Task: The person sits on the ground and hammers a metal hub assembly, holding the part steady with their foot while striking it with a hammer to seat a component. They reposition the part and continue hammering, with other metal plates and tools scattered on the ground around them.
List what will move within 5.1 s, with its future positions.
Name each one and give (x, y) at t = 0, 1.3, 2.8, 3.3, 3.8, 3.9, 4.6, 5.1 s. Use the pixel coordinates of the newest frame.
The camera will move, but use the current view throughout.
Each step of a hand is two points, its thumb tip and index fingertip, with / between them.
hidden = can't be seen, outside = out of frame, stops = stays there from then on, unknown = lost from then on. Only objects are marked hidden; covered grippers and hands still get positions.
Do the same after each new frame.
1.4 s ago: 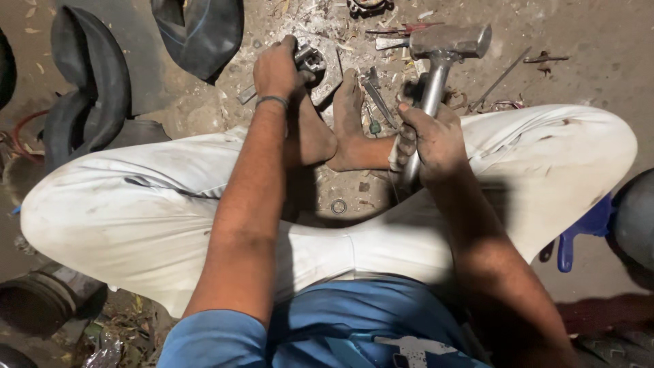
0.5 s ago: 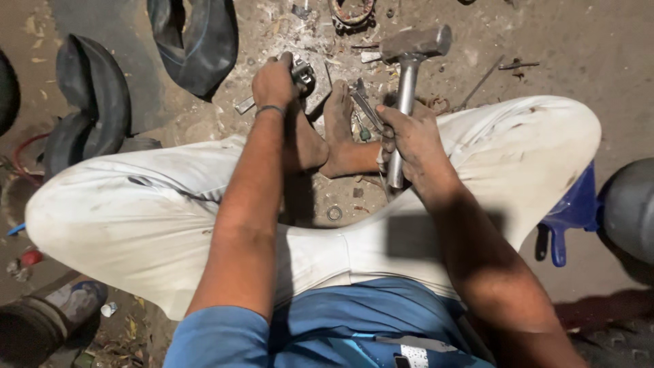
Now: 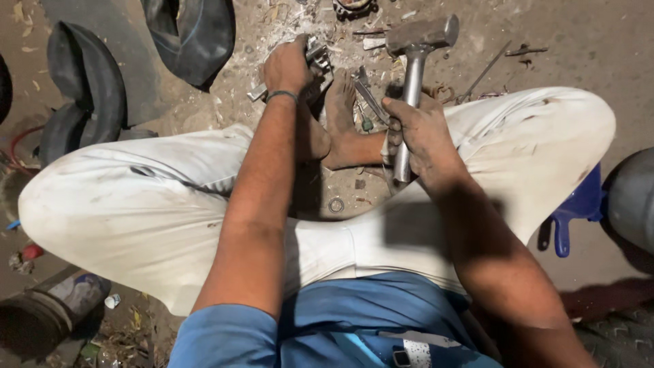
steel-handled hammer: (413, 80) (442, 104) (408, 100) (406, 102) (396, 107) (393, 107) (404, 105) (408, 106)
steel chisel: (286, 74) (287, 77) (295, 20) (300, 21) (264, 36) (259, 37) (264, 24) (288, 73)
left hand: (316, 71)/(304, 45) (315, 69)/(307, 41) outside outside/(315, 15) (272, 26)/(270, 33) (267, 25)/(270, 33) (273, 9)/(273, 19) (313, 77)/(299, 40)
right hand: (386, 101)/(395, 108) (405, 132)/(410, 142) (385, 125)/(387, 134) (381, 130)/(384, 136) (373, 136)/(374, 142) (373, 137)/(371, 143) (382, 131)/(379, 137) (387, 130)/(384, 139)

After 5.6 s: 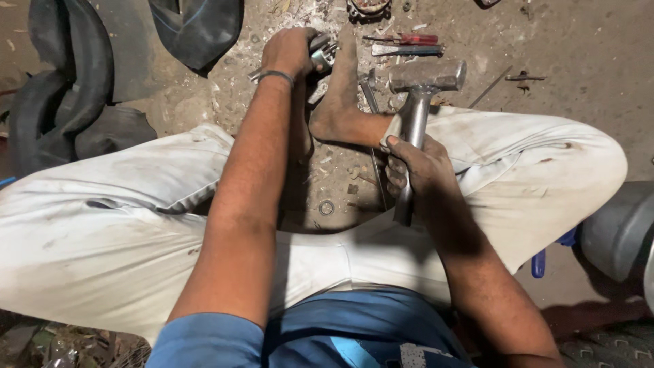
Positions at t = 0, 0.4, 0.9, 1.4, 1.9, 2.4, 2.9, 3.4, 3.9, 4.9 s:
steel-handled hammer: (416, 117) (413, 116) (411, 117) (412, 118) (433, 116) (437, 113) (432, 115) (430, 115) stops
steel chisel: (289, 58) (276, 10) (292, 24) (303, 25) (358, 47) (387, 37) (384, 34) (382, 32) (358, 29) (384, 23)
left hand: (317, 66)/(316, 38) (294, 3)/(291, 7) outside/(294, 11) outside/(311, 13) (380, 46)/(381, 36) (404, 26)/(416, 17) (413, 25)/(416, 6) (407, 24)/(409, 9) (396, 8)/outside (408, 14)/outside
right hand: (393, 140)/(392, 148) (391, 140)/(391, 149) (391, 138)/(389, 146) (392, 139)/(388, 147) (411, 129)/(415, 139) (418, 127)/(424, 141) (413, 128)/(418, 137) (411, 128)/(415, 137) stops

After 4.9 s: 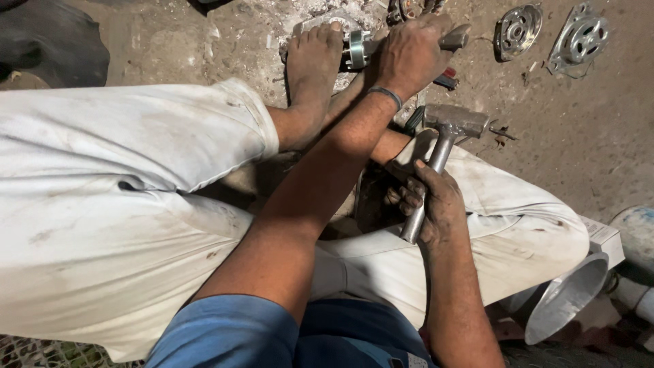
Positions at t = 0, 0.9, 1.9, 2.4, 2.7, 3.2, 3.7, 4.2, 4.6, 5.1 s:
steel-handled hammer: (439, 156) (436, 156) (436, 157) (438, 155) (575, 123) (468, 114) (467, 129) (466, 130) (475, 119) (469, 128)
steel chisel: (417, 43) (420, 37) (420, 41) (417, 41) (406, 40) (384, 36) (345, 42) (309, 48) (298, 40) (285, 28)
finned metal rotor hub: (356, 50) (356, 50) (356, 50) (356, 50) (356, 50) (356, 50) (356, 50) (347, 47) (341, 37) (333, 46)
left hand: (441, 45)/(446, 30) (444, 41)/(443, 16) (435, 38)/(442, 18) (436, 34)/(439, 23) (446, 28)/(431, 20) (406, 29)/(410, 22) unknown
right hand: (420, 162)/(419, 169) (418, 164)/(417, 171) (418, 162)/(417, 170) (418, 161)/(419, 166) (505, 147)/(499, 161) (431, 134)/(438, 140) (436, 139)/(436, 149) (435, 140)/(434, 146) (447, 127)/(443, 132) (446, 132)/(437, 141)

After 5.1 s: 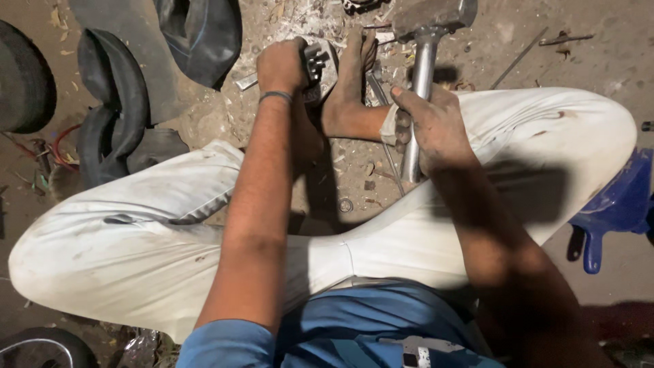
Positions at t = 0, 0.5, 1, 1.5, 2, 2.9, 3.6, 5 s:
steel-handled hammer: (423, 74) (416, 74) (423, 66) (397, 84) (406, 80) (390, 96) (388, 104) (338, 98)
steel chisel: (274, 72) (290, 50) (259, 12) (241, 18) (256, 21) (279, 69) (270, 78) (305, 71)
left hand: (301, 74)/(303, 51) (305, 62)/(296, 37) (275, 10)/outside (257, 7)/(260, 12) (271, 6)/(275, 14) (297, 63)/(292, 58) (290, 69)/(286, 65) (313, 70)/(303, 52)
right hand: (397, 90)/(400, 101) (391, 91)/(399, 102) (394, 83)/(405, 94) (370, 108)/(381, 122) (375, 102)/(388, 110) (363, 119)/(369, 123) (363, 128)/(368, 137) (332, 124)/(348, 111)

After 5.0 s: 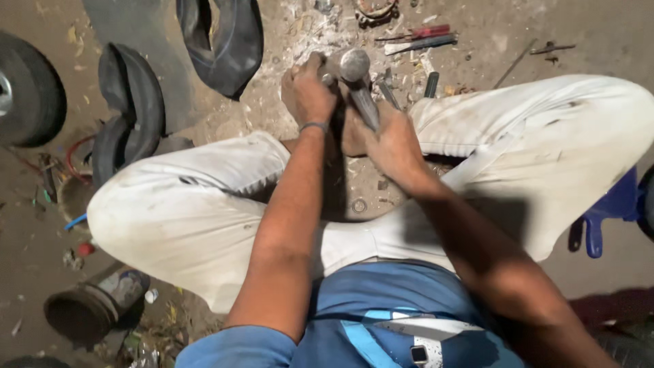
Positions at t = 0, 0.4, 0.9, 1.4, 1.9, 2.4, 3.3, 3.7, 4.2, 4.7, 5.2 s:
steel-handled hammer: (363, 97) (403, 117) (395, 115) (399, 117) (398, 117) (406, 59) (396, 50) (431, 1) (426, 71) (415, 76) (455, 12)
steel chisel: (323, 78) (280, 71) (284, 71) (286, 69) (292, 67) (301, 63) (314, 55) (328, 49) (288, 61) (296, 56) (319, 49)
left hand: (330, 76)/(322, 60) (297, 55)/(297, 61) (304, 60)/(301, 63) (305, 63)/(297, 63) (311, 60)/(300, 61) (317, 55)/(306, 69) (328, 55)/(312, 57) (333, 51)/(324, 43) (307, 47)/(307, 54) (316, 53)/(308, 71) (322, 56)/(310, 35)
right hand: (358, 121)/(371, 109) (381, 137)/(387, 145) (376, 132)/(380, 144) (380, 133)/(383, 143) (379, 135)/(382, 143) (384, 94)/(389, 98) (385, 84)/(393, 64) (378, 62)/(385, 64) (404, 97)/(409, 105) (396, 100)/(399, 103) (428, 56)/(431, 57)

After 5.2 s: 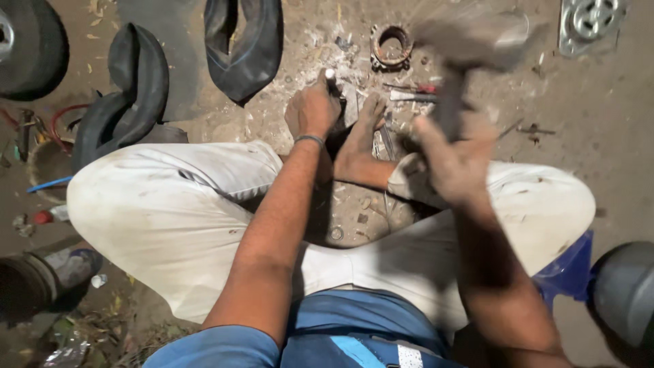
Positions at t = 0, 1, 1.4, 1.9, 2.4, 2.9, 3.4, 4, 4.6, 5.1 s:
steel-handled hammer: (453, 92) (432, 123) (451, 97) (390, 105) (431, 118) (425, 118) (596, 127) (419, 125) (419, 129) (424, 129)
steel chisel: (331, 84) (312, 80) (337, 80) (337, 84) (299, 84) (328, 88) (348, 86) (299, 84) (299, 92) (322, 103)
left hand: (332, 91)/(326, 69) (330, 84)/(319, 92) (333, 90)/(334, 68) (338, 94)/(334, 75) (320, 78)/(316, 80) (331, 95)/(324, 82) (344, 95)/(338, 76) (316, 76)/(316, 85) (316, 90)/(313, 94) (334, 100)/(322, 92)
right hand: (424, 121)/(426, 122) (405, 138)/(405, 143) (424, 124)/(428, 123) (379, 130)/(388, 122) (406, 134)/(409, 132) (404, 139)/(411, 131) (472, 126)/(473, 115) (396, 146)/(401, 154) (398, 143)/(404, 154) (404, 149)/(411, 149)

